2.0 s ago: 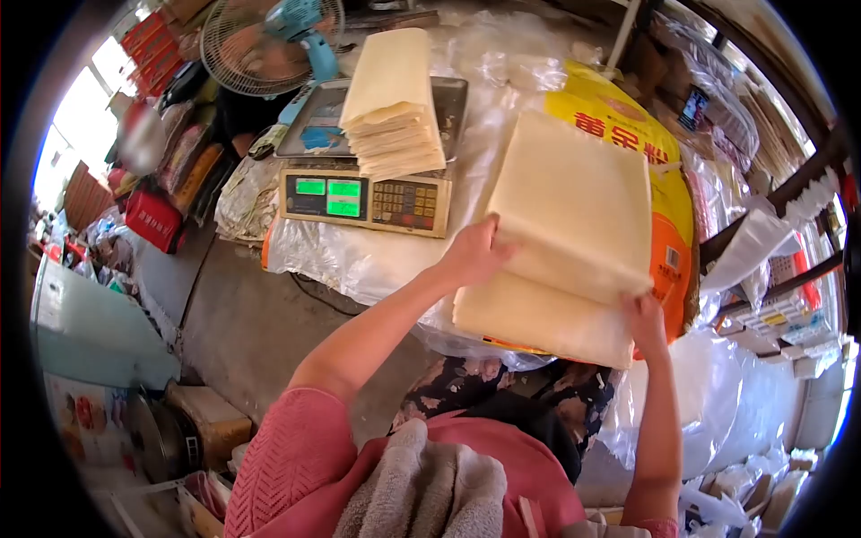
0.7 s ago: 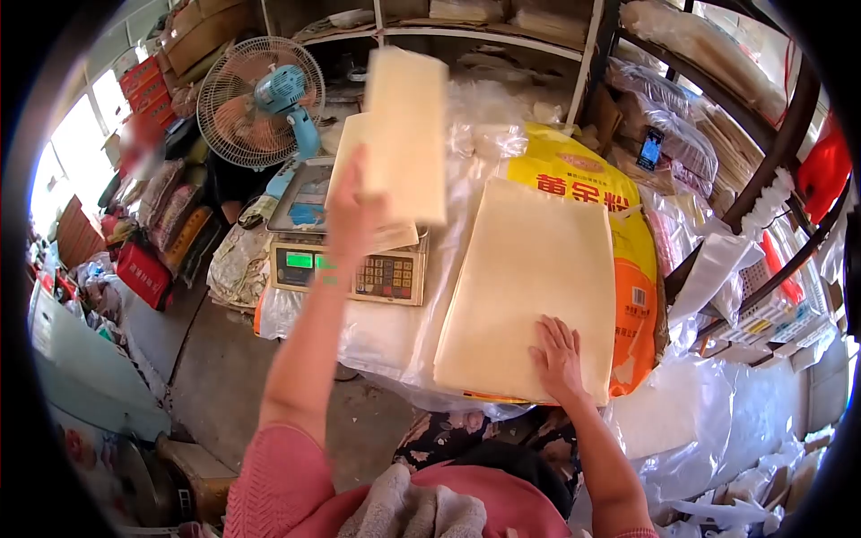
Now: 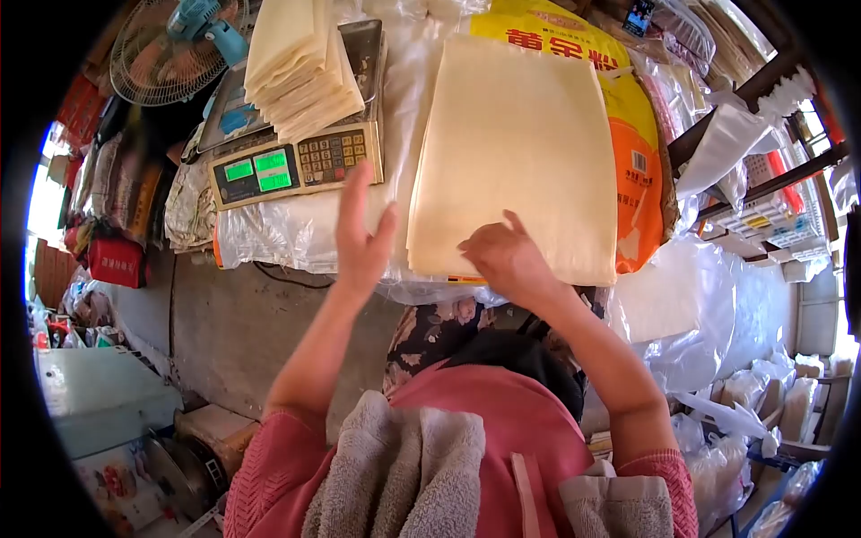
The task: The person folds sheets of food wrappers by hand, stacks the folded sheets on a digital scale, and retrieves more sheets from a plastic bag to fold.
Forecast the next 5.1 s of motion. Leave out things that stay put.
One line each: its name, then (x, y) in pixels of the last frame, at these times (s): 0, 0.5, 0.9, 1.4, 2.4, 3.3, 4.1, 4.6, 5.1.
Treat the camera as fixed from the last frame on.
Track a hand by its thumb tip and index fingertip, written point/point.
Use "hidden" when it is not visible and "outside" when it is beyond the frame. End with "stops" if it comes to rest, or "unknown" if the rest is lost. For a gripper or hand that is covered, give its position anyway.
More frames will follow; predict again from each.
pale yellow wrapper sheet: (517, 159) (517, 159) (525, 151) (541, 127) (672, 18) (539, 222) (526, 141) (534, 135) (520, 184)
left hand: (389, 203)/(364, 162) (424, 250)/(404, 209) (459, 253)/(464, 231) (479, 168)/(472, 135) (512, 136)/(484, 102) (424, 219)/(429, 214) (487, 228)/(478, 181) (428, 204)/(442, 189) (441, 203)/(424, 157)
right hand: (475, 258)/(468, 249) (474, 233)/(476, 229) (484, 244)/(484, 215) (586, 112)/(587, 114) unknown

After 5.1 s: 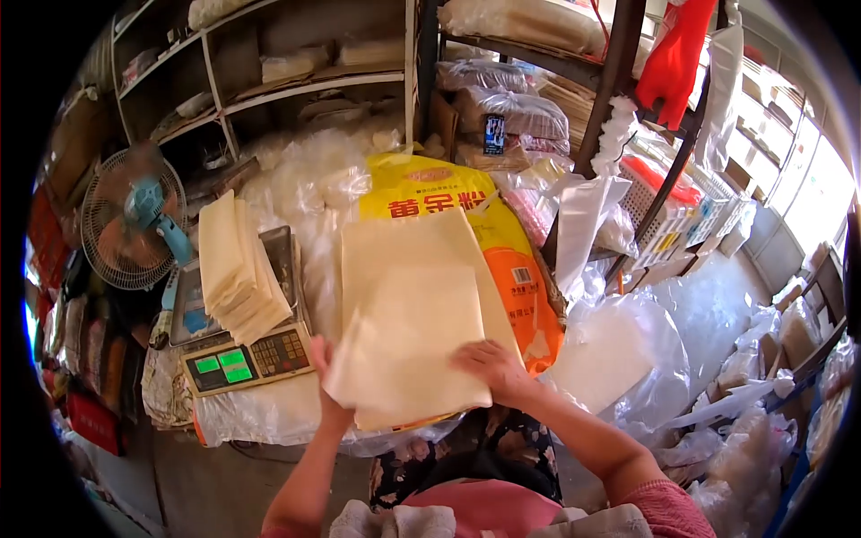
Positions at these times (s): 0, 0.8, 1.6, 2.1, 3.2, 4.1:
pale yellow wrapper sheet: (414, 343) (424, 337) (433, 337) (433, 337) (420, 337) (418, 334)
left hand: (365, 373)/(343, 343) (421, 395)/(399, 349) unknown
right hand: (472, 381)/(453, 364) (473, 350)/(483, 327) outside outside/(463, 527) (483, 344)/(483, 337) (453, 328)/(448, 301)

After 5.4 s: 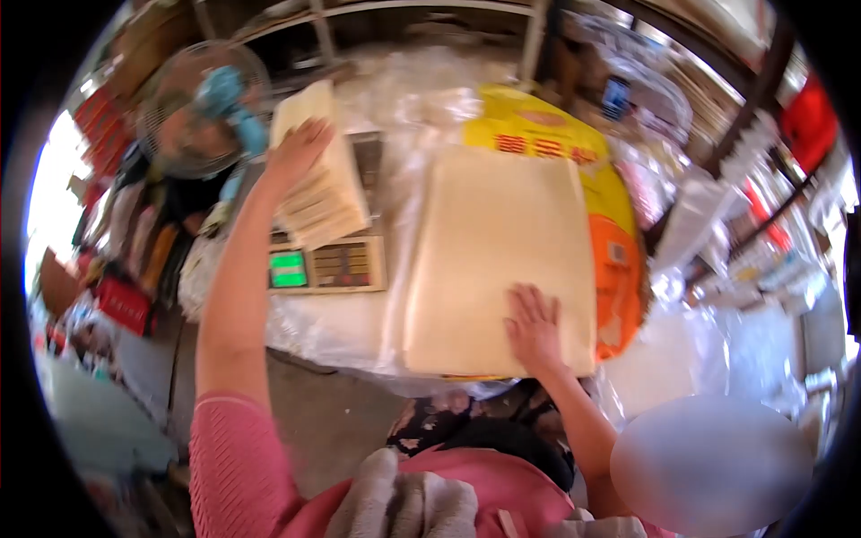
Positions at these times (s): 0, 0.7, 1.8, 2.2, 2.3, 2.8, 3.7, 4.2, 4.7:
pale yellow wrapper sheet: (503, 258) (503, 258) (503, 258) (503, 258) (503, 258) (507, 261) (509, 251) (594, 129) (517, 270)
left hand: (329, 150)/(321, 129) (410, 288)/(397, 252) (414, 362)/(406, 326) (414, 363)/(406, 326) (413, 362)/(405, 323) (442, 340)/(435, 324) (464, 264)/(458, 237) (494, 251)/(474, 221) (475, 279)/(471, 256)
right hand: (509, 321)/(514, 293) (517, 330)/(518, 308) (423, 360)/(424, 358) (414, 360)/(418, 353) (429, 346)/(432, 340) (451, 347)/(465, 308) (523, 254)/(529, 259) (626, 55)/(636, 62) (537, 357)/(523, 335)

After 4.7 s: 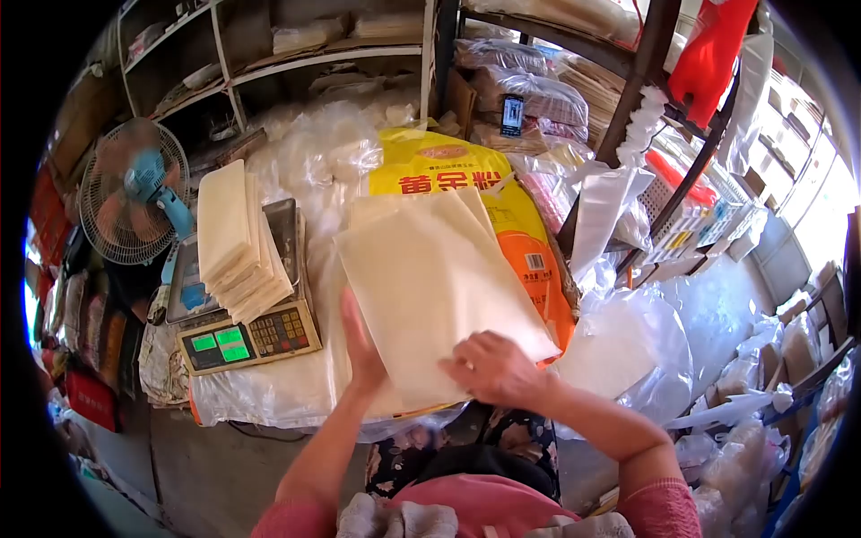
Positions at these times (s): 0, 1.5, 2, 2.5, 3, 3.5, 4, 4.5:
pale yellow wrapper sheet: (437, 303) (425, 277) (434, 270) (430, 308) (429, 308) (430, 311) (438, 302) (452, 315)
left hand: (395, 320)/(387, 300) (411, 354)/(393, 318) (372, 348)/(368, 315) (381, 367)/(376, 349) (416, 371)/(400, 326) (379, 322)/(366, 312) (408, 310)/(391, 285) (424, 353)/(406, 345)
right hand: (467, 377)/(446, 360) (481, 294)/(488, 265) (423, 336)/(410, 308) (491, 353)/(485, 347) (464, 341)/(472, 286) (494, 319)/(502, 319) (461, 312)/(458, 281) (462, 344)/(467, 324)

